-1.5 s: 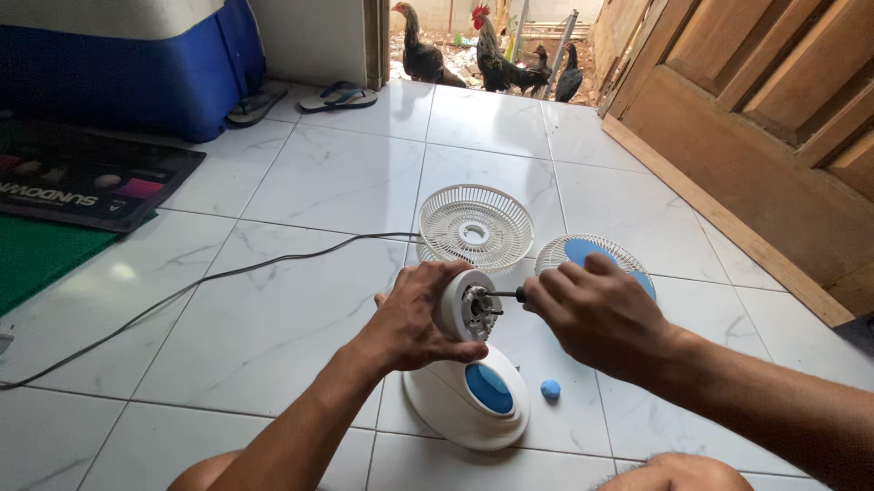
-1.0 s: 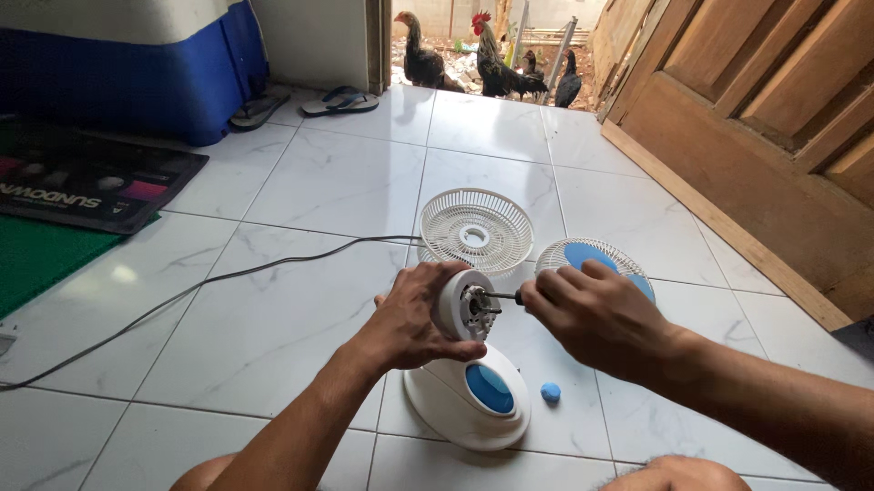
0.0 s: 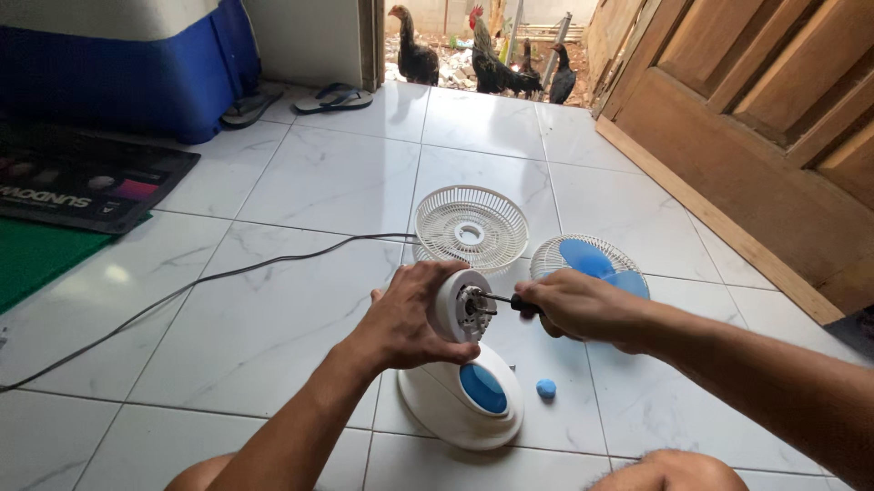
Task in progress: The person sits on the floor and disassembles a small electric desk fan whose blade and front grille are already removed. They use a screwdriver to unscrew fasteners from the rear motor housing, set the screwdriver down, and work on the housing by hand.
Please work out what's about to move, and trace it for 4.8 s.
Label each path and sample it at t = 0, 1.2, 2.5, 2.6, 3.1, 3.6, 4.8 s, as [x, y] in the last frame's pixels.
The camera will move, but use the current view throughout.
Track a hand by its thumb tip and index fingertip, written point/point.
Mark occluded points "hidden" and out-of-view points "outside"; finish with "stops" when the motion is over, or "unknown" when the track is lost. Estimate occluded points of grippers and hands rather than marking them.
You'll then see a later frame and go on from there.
white desk fan body with motor housing: [456, 333] [435, 338] [438, 327] [444, 332] stops
black-handled screwdriver: [519, 303] [495, 302] [525, 300] [519, 309] [516, 308] [515, 309] [496, 296]
left hand: [470, 363]/[462, 272] [419, 350]/[415, 256] [444, 318]/[409, 244] [452, 323]/[413, 244] [464, 344]/[422, 264] stops
right hand: [514, 284]/[523, 322] [458, 348]/[466, 300] [532, 305]/[524, 316] [530, 309]/[521, 323] [524, 306]/[516, 328] [527, 305]/[517, 330] [526, 314]/[512, 293]

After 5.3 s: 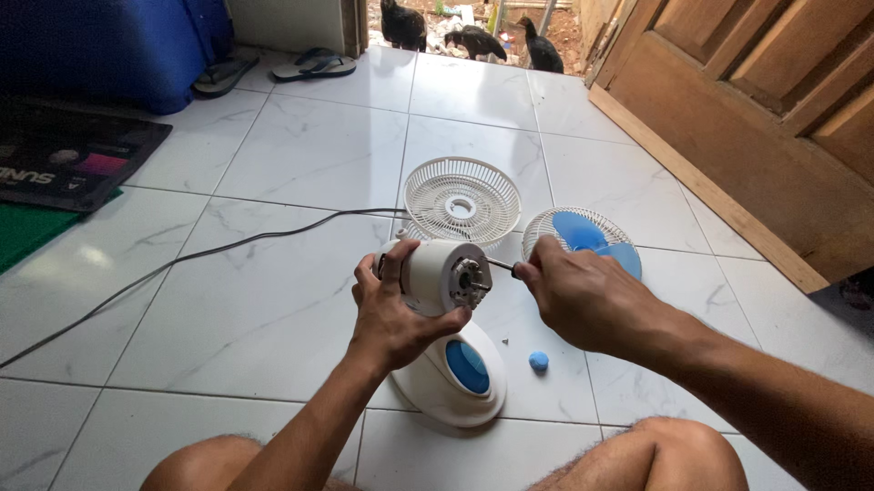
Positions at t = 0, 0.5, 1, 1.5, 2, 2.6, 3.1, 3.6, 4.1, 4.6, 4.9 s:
black-handled screwdriver: [516, 270] [524, 288] [512, 292] [516, 288] [516, 286] [517, 288] [515, 280] [517, 272] [513, 270] stops
right hand: [517, 271]/[539, 282] [524, 290]/[527, 290] [514, 282]/[515, 307] [518, 276]/[519, 303] [518, 275]/[522, 302] [524, 272]/[513, 303] [514, 264]/[520, 288] [515, 269]/[534, 287] [514, 278]/[523, 269] [516, 278]/[510, 237] [505, 289]/[500, 244]

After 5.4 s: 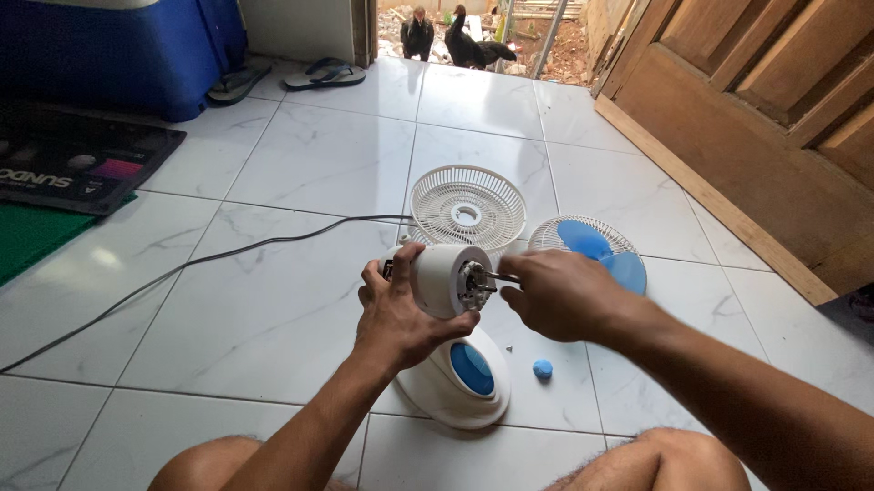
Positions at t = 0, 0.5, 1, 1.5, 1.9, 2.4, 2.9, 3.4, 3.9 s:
black-handled screwdriver: [511, 278] [513, 258] [507, 254] [499, 259] [505, 260] [498, 255] [489, 272] [505, 263] [512, 258]
right hand: [508, 294]/[500, 274] [479, 276]/[484, 277] stops

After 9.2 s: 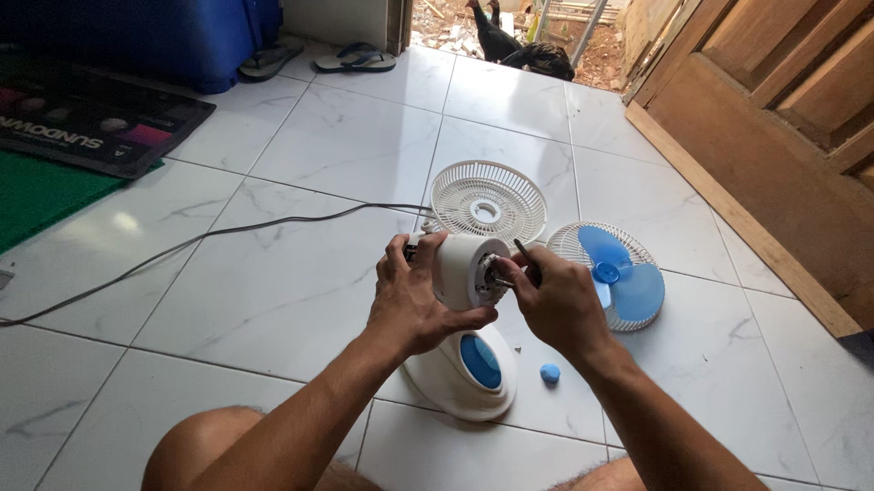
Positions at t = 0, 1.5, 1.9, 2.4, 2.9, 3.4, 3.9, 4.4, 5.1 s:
black-handled screwdriver: [531, 267] [531, 268] [521, 267] [560, 329] [559, 297] [511, 310] [509, 304] [509, 295] [511, 289]
left hand: [490, 326]/[441, 236] [490, 328]/[441, 234] [490, 327]/[438, 234] [488, 323]/[439, 231] [471, 323]/[435, 223] [480, 312]/[437, 227] stops
right hand: [502, 266]/[513, 268] [502, 280]/[514, 268] [502, 274]/[510, 263] [542, 333]/[549, 338] [555, 313]/[549, 294] [510, 319]/[502, 299] [505, 319]/[503, 299] [509, 313]/[525, 301] [494, 311]/[505, 261]

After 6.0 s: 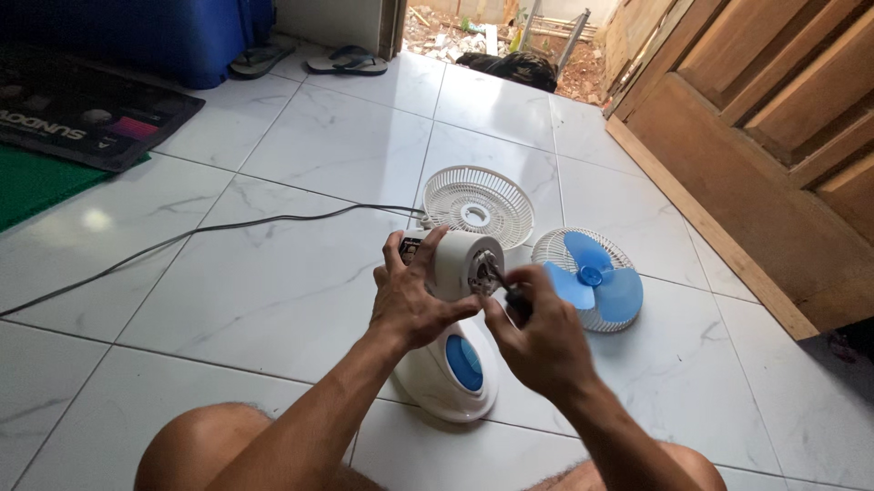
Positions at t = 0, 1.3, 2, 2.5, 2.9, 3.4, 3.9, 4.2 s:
black-handled screwdriver: [515, 296] [499, 303] [501, 298] [511, 283] stops
right hand: [488, 304]/[499, 288] [506, 295]/[497, 303] [510, 289]/[501, 307] [513, 304]/[494, 269] [504, 299]/[495, 258] [496, 298]/[492, 261] [501, 291]/[482, 247] [498, 290]/[510, 250]

